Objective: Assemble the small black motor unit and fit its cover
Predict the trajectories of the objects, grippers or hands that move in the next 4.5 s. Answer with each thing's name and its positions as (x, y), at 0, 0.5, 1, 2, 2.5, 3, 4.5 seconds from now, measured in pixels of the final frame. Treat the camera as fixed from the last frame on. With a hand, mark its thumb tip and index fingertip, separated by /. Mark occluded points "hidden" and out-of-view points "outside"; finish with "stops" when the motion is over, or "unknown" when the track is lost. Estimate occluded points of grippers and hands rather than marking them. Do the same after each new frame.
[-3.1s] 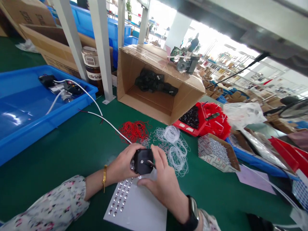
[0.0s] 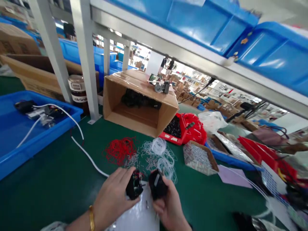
black motor unit with metal valve and white cable: (136, 184) (137, 187) (124, 190) (130, 202) (135, 194) (140, 185) (135, 195)
black plastic cover: (157, 184) (147, 178) (133, 184) hidden hidden hidden hidden
black metal tweezers: hidden hidden hidden outside (150, 184) (155, 149) (156, 195)
left hand: (134, 197)/(135, 172) (137, 198)/(137, 173) (129, 195)/(130, 174) (121, 217)/(131, 190) unknown
right hand: (160, 178)/(152, 176) (149, 175)/(145, 170) (135, 187)/(134, 179) (145, 211)/(138, 201) (150, 170)/(146, 168) (151, 155)/(148, 157) (151, 190)/(147, 192)

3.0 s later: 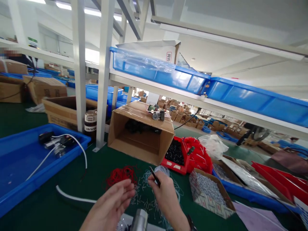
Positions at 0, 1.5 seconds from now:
black motor unit with metal valve and white cable: (139, 221) outside
black metal tweezers: (155, 176) outside
right hand: (151, 184)/(148, 185) outside

